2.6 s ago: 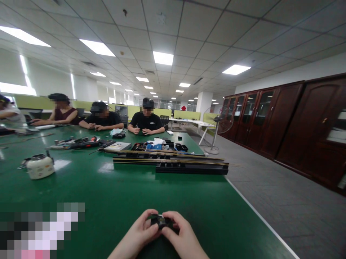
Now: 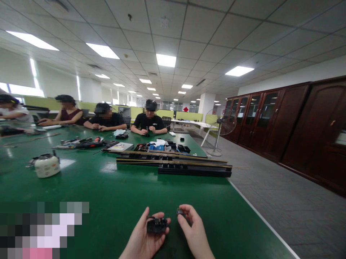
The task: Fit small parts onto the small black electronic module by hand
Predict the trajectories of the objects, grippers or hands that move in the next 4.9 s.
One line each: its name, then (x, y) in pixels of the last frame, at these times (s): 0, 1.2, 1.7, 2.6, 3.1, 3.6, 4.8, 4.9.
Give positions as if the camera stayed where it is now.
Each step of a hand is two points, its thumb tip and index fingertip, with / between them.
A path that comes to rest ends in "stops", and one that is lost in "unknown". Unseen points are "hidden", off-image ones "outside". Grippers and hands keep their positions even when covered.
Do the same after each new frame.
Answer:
small silver-and-black part: (180, 212) (191, 205) (192, 204) (170, 221) (162, 226) hidden (160, 224) (160, 224)
right hand: (178, 213)/(178, 208) (188, 206)/(190, 203) (189, 206)/(192, 203) (171, 225)/(169, 219) (165, 232)/(160, 220) (164, 240)/(157, 230) (166, 233)/(162, 217) (166, 232)/(162, 217)

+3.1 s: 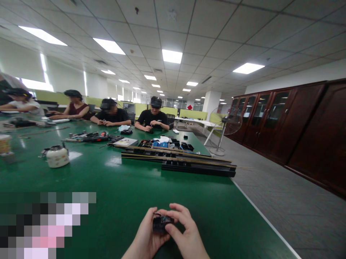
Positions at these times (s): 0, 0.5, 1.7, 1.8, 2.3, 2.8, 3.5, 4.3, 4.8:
small black electronic module: (162, 224) (161, 224) (164, 219) (164, 219) (165, 217) (166, 215) (168, 213) stops
small silver-and-black part: (167, 220) hidden (165, 218) (165, 218) (168, 215) (168, 214) (169, 212) stops
left hand: (160, 208)/(165, 214) (159, 208)/(165, 214) (160, 206)/(166, 208) (160, 205)/(165, 209) (160, 204)/(163, 208) (161, 204)/(164, 207) (168, 217)/(166, 206) stops
right hand: (169, 226)/(165, 214) (168, 233)/(162, 224) (171, 227)/(166, 211) (171, 226)/(167, 211) (172, 221)/(171, 210) (172, 218)/(172, 207) (173, 214)/(173, 207) stops

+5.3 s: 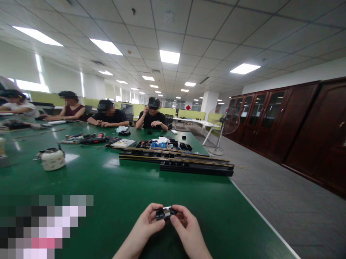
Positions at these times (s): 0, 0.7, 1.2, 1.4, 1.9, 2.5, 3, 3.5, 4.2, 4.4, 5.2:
small black electronic module: (165, 214) (166, 215) (164, 217) (164, 217) (165, 216) (164, 215) (163, 215) (163, 215) (162, 219) stops
small silver-and-black part: (167, 212) (167, 214) (167, 215) (168, 215) (176, 209) (188, 201) (190, 199) (175, 211) (166, 218) (168, 217) (166, 220)
left hand: (166, 220)/(162, 209) (166, 222)/(165, 208) (166, 226)/(165, 210) (167, 226)/(165, 210) (167, 226)/(164, 210) (166, 226)/(163, 208) (165, 228)/(163, 209) (165, 227)/(162, 209) (165, 228)/(163, 212) stops
right hand: (171, 216)/(171, 208) (172, 215)/(170, 208) (170, 222)/(167, 213) (170, 221)/(167, 215) (176, 211)/(175, 205) (188, 202)/(190, 195) (190, 201)/(192, 194) (174, 213)/(174, 208) (168, 223)/(165, 219) (169, 221)/(167, 216) (168, 225)/(165, 219)

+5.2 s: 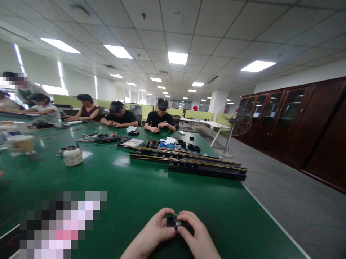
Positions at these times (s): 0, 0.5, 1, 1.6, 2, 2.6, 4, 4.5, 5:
small silver-and-black part: (177, 222) (177, 220) (177, 220) (176, 217) (176, 217) (176, 217) (196, 205) (205, 202) (195, 209)
right hand: (179, 227)/(176, 221) (179, 228)/(176, 221) (182, 217)/(179, 213) (181, 222)/(180, 212) (183, 219)/(181, 211) (183, 218)/(180, 211) (195, 209)/(196, 199) (203, 204)/(204, 196) (195, 211)/(193, 202)

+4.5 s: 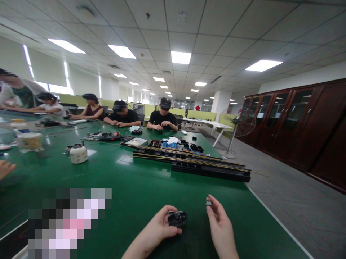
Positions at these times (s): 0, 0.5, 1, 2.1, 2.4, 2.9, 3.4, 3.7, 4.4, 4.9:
small silver-and-black part: (209, 203) (199, 209) (186, 216) (180, 218) stops
right hand: (207, 205)/(208, 197) (199, 211)/(197, 203) (187, 218)/(185, 210) (185, 225)/(183, 210) (184, 223)/(183, 212) (184, 220)/(183, 210) (185, 219)/(184, 211) (185, 219)/(184, 211) (183, 223)/(181, 216) (181, 225)/(179, 217)

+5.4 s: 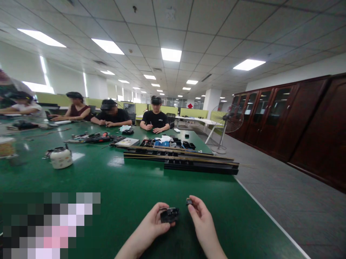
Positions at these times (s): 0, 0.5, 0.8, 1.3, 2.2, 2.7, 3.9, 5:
small silver-and-black part: (189, 201) (203, 198) (188, 205) (174, 215) stops
right hand: (189, 204)/(189, 197) (201, 199)/(202, 193) (188, 206)/(187, 200) (176, 218)/(172, 211) (176, 219)/(175, 206) (176, 216)/(176, 207) (175, 216)/(176, 208) (174, 221)/(172, 212)

